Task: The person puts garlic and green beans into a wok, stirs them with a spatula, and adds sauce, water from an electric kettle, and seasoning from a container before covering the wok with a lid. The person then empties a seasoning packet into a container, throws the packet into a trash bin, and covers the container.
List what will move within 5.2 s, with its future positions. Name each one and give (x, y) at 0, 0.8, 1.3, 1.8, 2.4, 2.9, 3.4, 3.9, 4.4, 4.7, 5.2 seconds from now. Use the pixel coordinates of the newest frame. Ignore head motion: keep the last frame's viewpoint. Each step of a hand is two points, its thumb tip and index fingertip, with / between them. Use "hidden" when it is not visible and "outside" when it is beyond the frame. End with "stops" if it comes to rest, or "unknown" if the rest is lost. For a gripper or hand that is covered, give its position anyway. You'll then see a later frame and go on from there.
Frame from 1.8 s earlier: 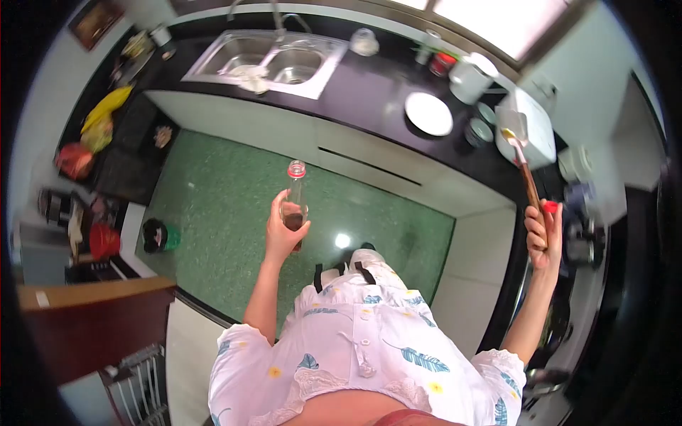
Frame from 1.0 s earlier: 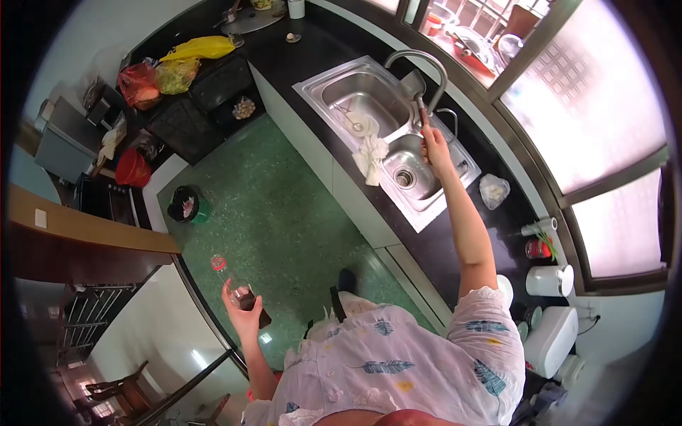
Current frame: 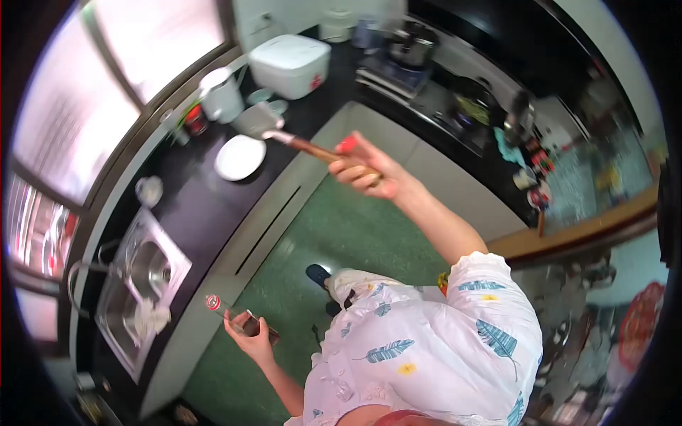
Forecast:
glass sauce bottle: (243, 321) (447, 175) (507, 148) (530, 155) (561, 157) (583, 102) hidden hidden hidden hidden hidden
red bottle cap: (347, 144) (496, 127) (532, 126) (550, 152) (577, 154) hidden hidden hidden hidden hidden hidden
wooden-handled metal spatula: (302, 145) (489, 116) (490, 127) stops
left hand: (262, 320)/(225, 311) (459, 190)/(442, 164) (508, 163)/(505, 140) (524, 163)/(532, 148) (554, 162)/(561, 149) (585, 107)/(583, 90) (578, 89)/(572, 76) (572, 99)/(569, 86) (538, 141)/(540, 138) (481, 117)/(485, 111) (375, 109)/(377, 104)
right hand: (357, 131)/(342, 149) (494, 128)/(498, 126) (535, 132)/(531, 124) (552, 150)/(552, 156) (578, 151)/(578, 153) (587, 147)/(585, 147) (577, 167)/(575, 168) (561, 162)/(560, 162) (512, 160)/(505, 152) (464, 137)/(457, 137) (344, 38)/(343, 40)

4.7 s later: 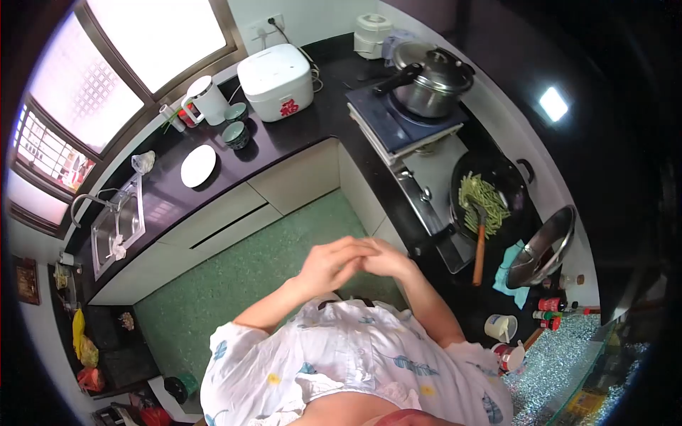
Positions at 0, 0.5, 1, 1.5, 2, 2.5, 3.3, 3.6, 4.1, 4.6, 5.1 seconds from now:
translucent seasoning container with white top: hidden (394, 65) (394, 65) (394, 57) (320, 46) (334, 151) (452, 147) (454, 151) (456, 150) (478, 171) (378, 131)
clear plastic cup lid: hidden hidden hidden (398, 44) (320, 25) (369, 113) (507, 273) (508, 279) (508, 286) (531, 234) (421, 101)
left hand: (357, 260)/(374, 253) (226, 189)/(232, 184) (234, 120)/(239, 117) (262, 81)/(267, 76) (313, 58)/(306, 24) (322, 144)/(353, 117) (455, 162)/(483, 139) (461, 164)/(483, 144) (466, 165)/(484, 147) (471, 182)/(489, 145) (380, 142)/(383, 95)
right hand: (352, 262)/(348, 255) (297, 64)/(300, 67) (401, 41)/(408, 37) (394, 48)/(402, 37) (318, 34)/(328, 18) (359, 127)/(391, 105) (499, 277)/(522, 270) (499, 286)/(522, 275) (500, 291)/(521, 284) (519, 239)/(545, 233) (400, 117)/(427, 77)

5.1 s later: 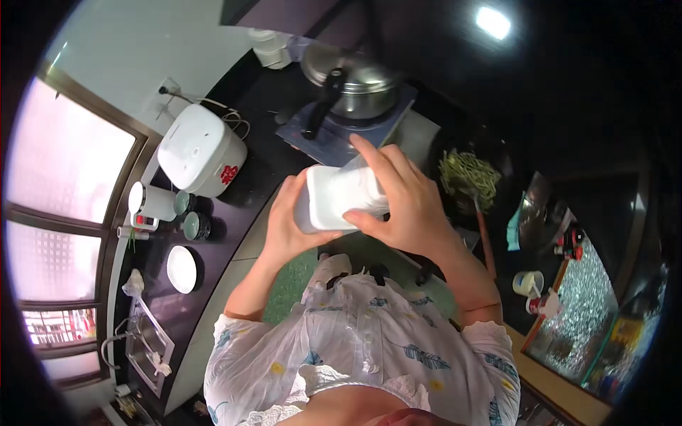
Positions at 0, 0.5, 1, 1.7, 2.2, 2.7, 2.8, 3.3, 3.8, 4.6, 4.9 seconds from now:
wooden-handled metal spatula: (483, 229) (481, 229) (480, 230) (476, 217) (494, 195) (498, 169) (510, 187) (500, 213) (498, 193) (507, 196) (479, 218)
translucent seasoning container with white top: (330, 198) (248, 77) hidden hidden hidden hidden hidden hidden hidden hidden hidden
clear plastic cup lid: (368, 184) (250, 51) hidden hidden hidden hidden hidden hidden hidden hidden hidden
left hand: (339, 232)/(315, 171) (256, 79)/(231, 70) (320, 61)/(320, 54) (262, 53)/(263, 48) (396, 225)/(399, 217) (445, 250)/(448, 253) stops
right hand: (351, 220)/(362, 140) (422, 148)/(427, 139) (470, 259)/(485, 262) (488, 239)/(490, 236) (514, 211)/(517, 213) (505, 171)/(512, 184) (525, 192)/(532, 207) (525, 216)/(526, 213) (506, 198)/(519, 201) (524, 206)/(526, 205) (496, 224)/(501, 215)

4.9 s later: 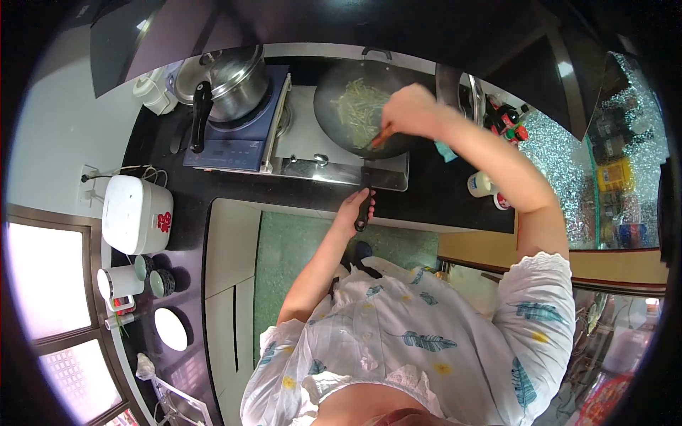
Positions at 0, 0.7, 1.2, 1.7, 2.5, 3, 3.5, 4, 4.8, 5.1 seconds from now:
wooden-handled metal spatula: (380, 138) (361, 80) (394, 132) (397, 123) (400, 111) (388, 92) (396, 113) (387, 94) (407, 117) (400, 129)
right hand: (393, 133)/(395, 122) (358, 81)/(373, 78) (399, 124)/(398, 111) (428, 112)/(428, 107) (413, 106)/(416, 108) (383, 92)/(404, 89) (416, 114)/(410, 106) (385, 97)/(400, 92) (410, 117)/(420, 123) (417, 129)/(415, 132)

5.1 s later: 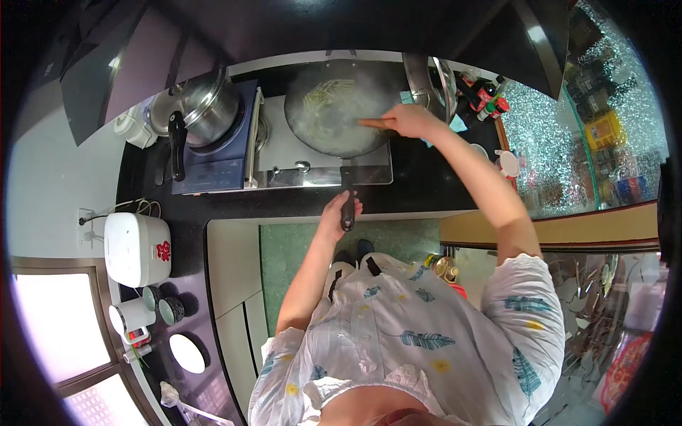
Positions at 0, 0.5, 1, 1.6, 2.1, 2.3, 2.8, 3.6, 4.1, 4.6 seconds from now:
wooden-handled metal spatula: (370, 122) (340, 119) (365, 95) (384, 106) (368, 119) (345, 123) (325, 121) (355, 115) (377, 95) (330, 110)
left hand: (345, 191)/(353, 194) (345, 192)/(354, 193) (345, 191)/(354, 194) (345, 193)/(354, 193) (347, 202)/(349, 199) (349, 202)/(350, 199) (347, 208)/(345, 199) (288, 236)/(289, 227) (146, 334)/(144, 331) (131, 332)/(132, 339)
right hand: (386, 120)/(386, 123) (360, 111)/(353, 104) (369, 91)/(374, 83) (385, 107)/(389, 87) (377, 117)/(382, 104) (345, 134)/(359, 111) (337, 113)/(346, 112) (358, 120)/(369, 91) (383, 84)/(387, 81) (347, 106)/(345, 105)

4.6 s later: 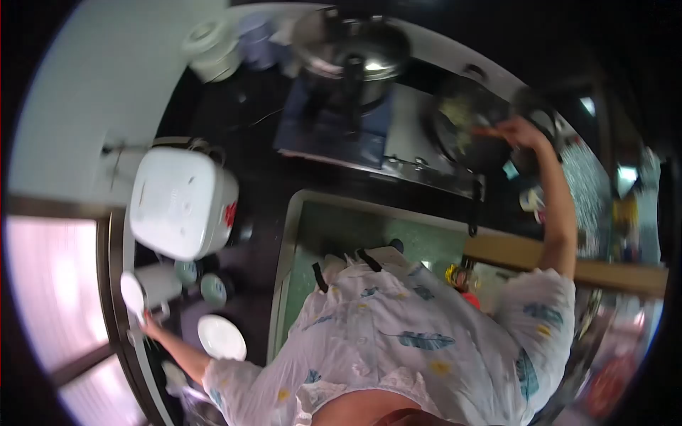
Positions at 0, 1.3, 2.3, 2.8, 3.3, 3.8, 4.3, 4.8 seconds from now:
wooden-handled metal spatula: (486, 132) (503, 149) (510, 154) (517, 179) (512, 182) (504, 179) (496, 179) (537, 164)
white electric kettle: (149, 289) (157, 322) (464, 185) (467, 170) (449, 163) (461, 157) (469, 150) (482, 135)
left hand: (144, 306)/(142, 314) (146, 352)/(145, 343) (469, 194)/(464, 180) (483, 166)/(478, 158) (472, 148)/(461, 140) (485, 141)/(479, 135) (499, 130)/(493, 125) (502, 118)/(502, 115)
right hand: (505, 138)/(499, 135) (524, 163)/(518, 161) (515, 171)/(512, 177) (521, 199)/(517, 198) (515, 204)/(515, 202) (504, 205)/(495, 208) (496, 206)/(493, 208) (538, 192)/(530, 192)

